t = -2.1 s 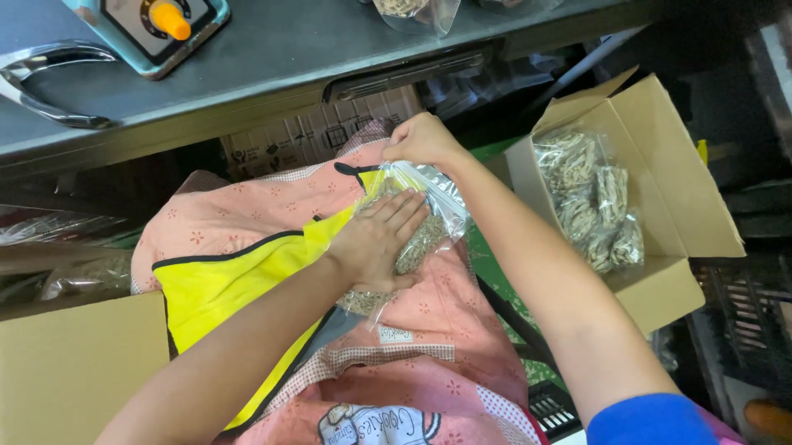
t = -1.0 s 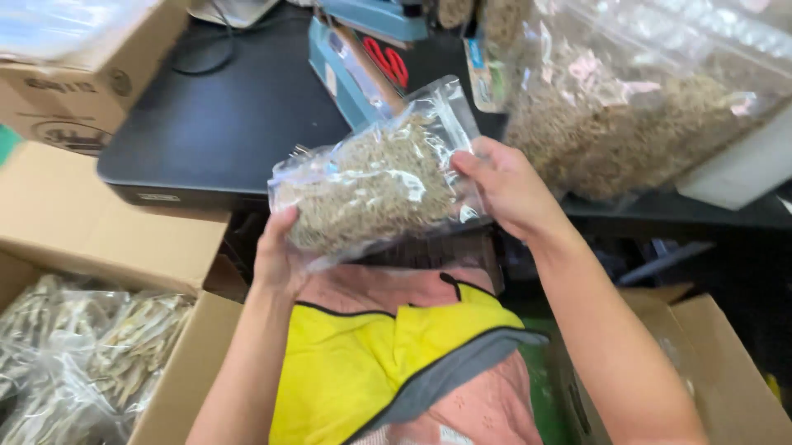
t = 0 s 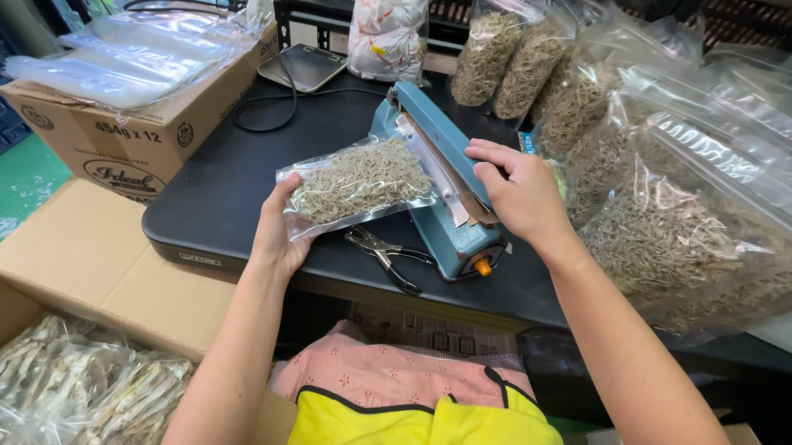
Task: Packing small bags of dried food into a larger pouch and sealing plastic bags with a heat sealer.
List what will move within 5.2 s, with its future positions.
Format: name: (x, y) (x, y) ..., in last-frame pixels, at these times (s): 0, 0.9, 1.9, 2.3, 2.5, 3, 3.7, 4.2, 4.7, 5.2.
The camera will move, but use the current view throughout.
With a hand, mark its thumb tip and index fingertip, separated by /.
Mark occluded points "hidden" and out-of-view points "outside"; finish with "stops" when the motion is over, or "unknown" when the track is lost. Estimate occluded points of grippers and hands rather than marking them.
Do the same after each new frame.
clear zip pouch of tiny dried fish: (359, 183) (359, 180) (351, 164) (348, 151) (353, 151) (293, 140) (385, 209) (500, 253) (505, 260) (457, 249)
blue heat sealer with hinged arm: (438, 183) (433, 180) (432, 175) (437, 175) (439, 176) (447, 198) (475, 214) stops
metal hole punch with black handles: (385, 255) (385, 255) (385, 255) (385, 255) (385, 255) (385, 255) (441, 392) (486, 426) (486, 428) (469, 428)
left hand: (297, 173)/(312, 176) (298, 169)/(310, 174) (299, 200)/(320, 163) (393, 170)/(336, 154) (430, 162)/(351, 158) (340, 187)/(260, 175) (376, 308)/(346, 244) (498, 369)/(477, 293) (508, 368)/(490, 296) (465, 336)/(444, 275)
right hand: (482, 166)/(465, 151) (475, 173)/(459, 156) (479, 174)/(471, 197) (482, 174)/(473, 197) (481, 173)/(473, 194) (483, 154)/(489, 130) (425, 414)/(416, 396) (460, 438)/(457, 428) (454, 427)/(465, 440) outside/(450, 436)

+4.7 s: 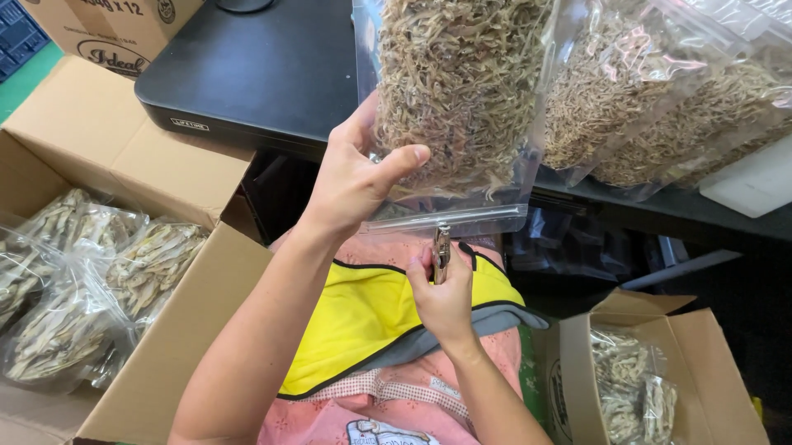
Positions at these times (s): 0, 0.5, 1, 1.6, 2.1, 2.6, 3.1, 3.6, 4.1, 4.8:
clear zip pouch of tiny dried fish: (458, 94) (421, 96) (486, 190) (562, 79) (552, 43) (544, 65) stops
metal hole punch with black handles: (441, 256) (427, 256) (500, 213) (597, 155) (582, 156) (511, 125) (497, 132) stops
small clear bag of dried fish: hidden hidden hidden hidden hidden hidden hidden (95, 339) (198, 207) (324, 263)
left hand: (431, 144)/(419, 84) (406, 141)/(392, 92) (453, 154)/(454, 129) (560, 123)/(522, 79) (533, 118)/(515, 70) (499, 171)/(500, 130) (324, 199)/(320, 163) (105, 291)/(95, 300) (174, 186)/(175, 192) (329, 226)/(334, 228)
right hand: (415, 257)/(423, 267) (400, 274)/(411, 265) (519, 281)/(536, 260) (570, 136)/(587, 128) (561, 168)/(571, 152) (507, 140)/(523, 127) (324, 188)/(312, 186) (195, 300)/(174, 282) (244, 209)/(229, 167) (327, 247)/(343, 235)

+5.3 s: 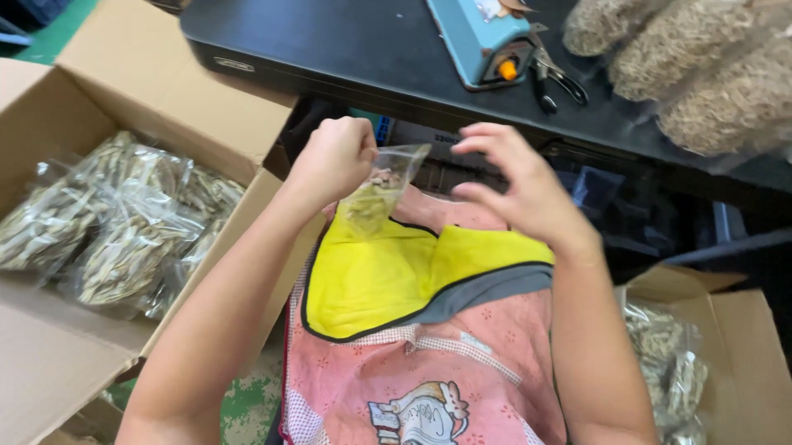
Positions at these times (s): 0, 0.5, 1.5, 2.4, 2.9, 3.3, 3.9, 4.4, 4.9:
yellow and grey cloth: (415, 274) (425, 276) (384, 269) (382, 288) (389, 273) (396, 271) (409, 264) (433, 268) (433, 268)
small clear bag of dried fish: (375, 192) (463, 200) (380, 214) (375, 241) (373, 227) (369, 209) (383, 210) (391, 218) (385, 204)
left hand: (371, 155)/(369, 160) (452, 170)/(451, 176) (373, 170)/(383, 171) (434, 182)/(438, 176) (386, 191)/(385, 178) (350, 174)/(346, 178) (348, 179)/(345, 181) (371, 187)/(364, 187) (356, 187)/(352, 190)
right hand: (460, 194)/(459, 160) (579, 280)/(575, 268) (384, 183)/(378, 152) (370, 257)/(366, 252) (390, 183)/(391, 158) (411, 195)/(400, 170) (500, 202)/(497, 164) (398, 187)/(388, 161) (442, 117)/(428, 142)

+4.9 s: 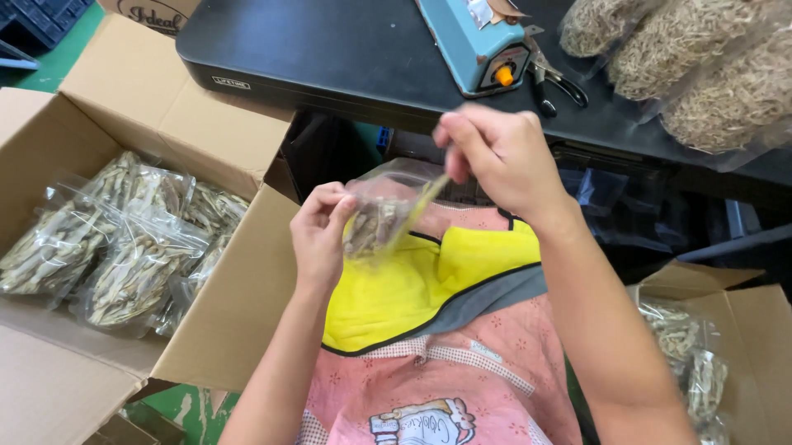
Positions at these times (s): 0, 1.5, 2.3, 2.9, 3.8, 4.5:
small clear bag of dried fish: (386, 215) (370, 256) (376, 255) (373, 254) (369, 255) (365, 255)
left hand: (356, 198)/(353, 201) (374, 312)/(398, 264) (384, 314)/(402, 258) (384, 310)/(402, 256) (387, 305)/(401, 250) (336, 232)/(333, 202)
right hand: (439, 125)/(427, 151) (422, 271)/(410, 256) (402, 248)/(408, 249) (389, 235)/(393, 232) (362, 219)/(367, 219) (398, 234)/(398, 234)

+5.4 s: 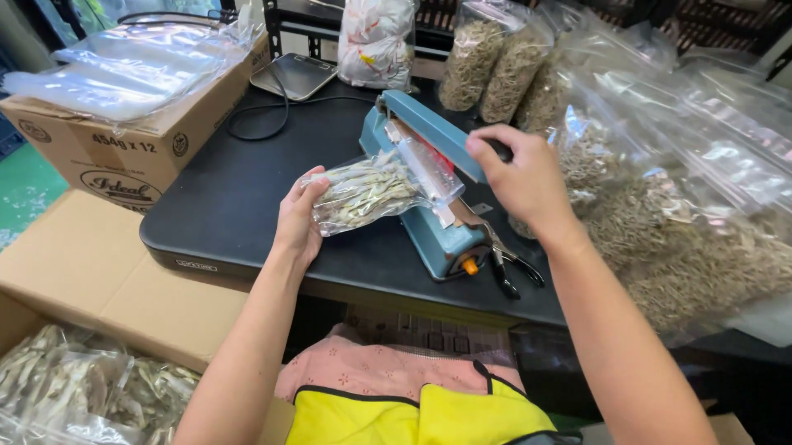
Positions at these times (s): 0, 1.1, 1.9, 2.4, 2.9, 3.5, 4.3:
small clear bag of dried fish: (374, 190) (368, 189) (367, 194) (365, 191) (361, 192) (315, 119) (314, 156)
left hand: (327, 177)/(320, 166) (327, 173)/(323, 163) (333, 190)/(316, 173) (419, 224)/(406, 187) (388, 215)/(400, 171) (338, 159)/(303, 127) (193, 312)/(199, 301)
right hand: (464, 138)/(465, 134) (456, 181)/(456, 179) (465, 186)/(462, 186) (466, 186)/(463, 183) (465, 181)/(464, 178) (417, 192)/(414, 163) (204, 355)/(189, 329)

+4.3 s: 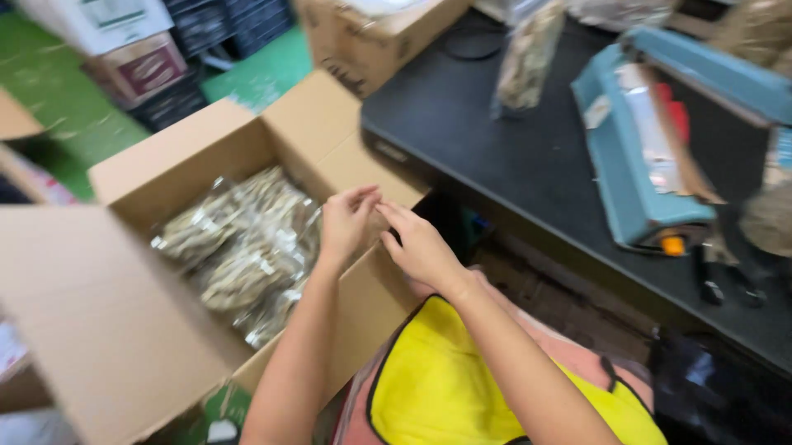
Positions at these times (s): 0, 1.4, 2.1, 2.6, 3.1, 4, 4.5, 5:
yellow and grey cloth: (470, 383) (470, 383) (470, 383) (470, 383) (482, 381) (454, 364) (444, 388) (456, 371)
small clear bag of dried fish: hidden (662, 418) (674, 441) (662, 356) (530, 314) (481, 315) (503, 322) (478, 331)
left hand: (375, 196)/(380, 190) (679, 374)/(675, 383) (696, 400)/(687, 397) (661, 324)/(657, 325) (531, 282)/(528, 286) (493, 284)/(496, 284) (539, 287)/(540, 288) (504, 275)/(518, 273)
right hand: (380, 229)/(375, 204) (667, 434)/(705, 422) (705, 430)/outside outside/(751, 430) (639, 389)/(649, 362) (516, 319)/(506, 284) (485, 393)/(481, 378) (514, 305)/(524, 284)

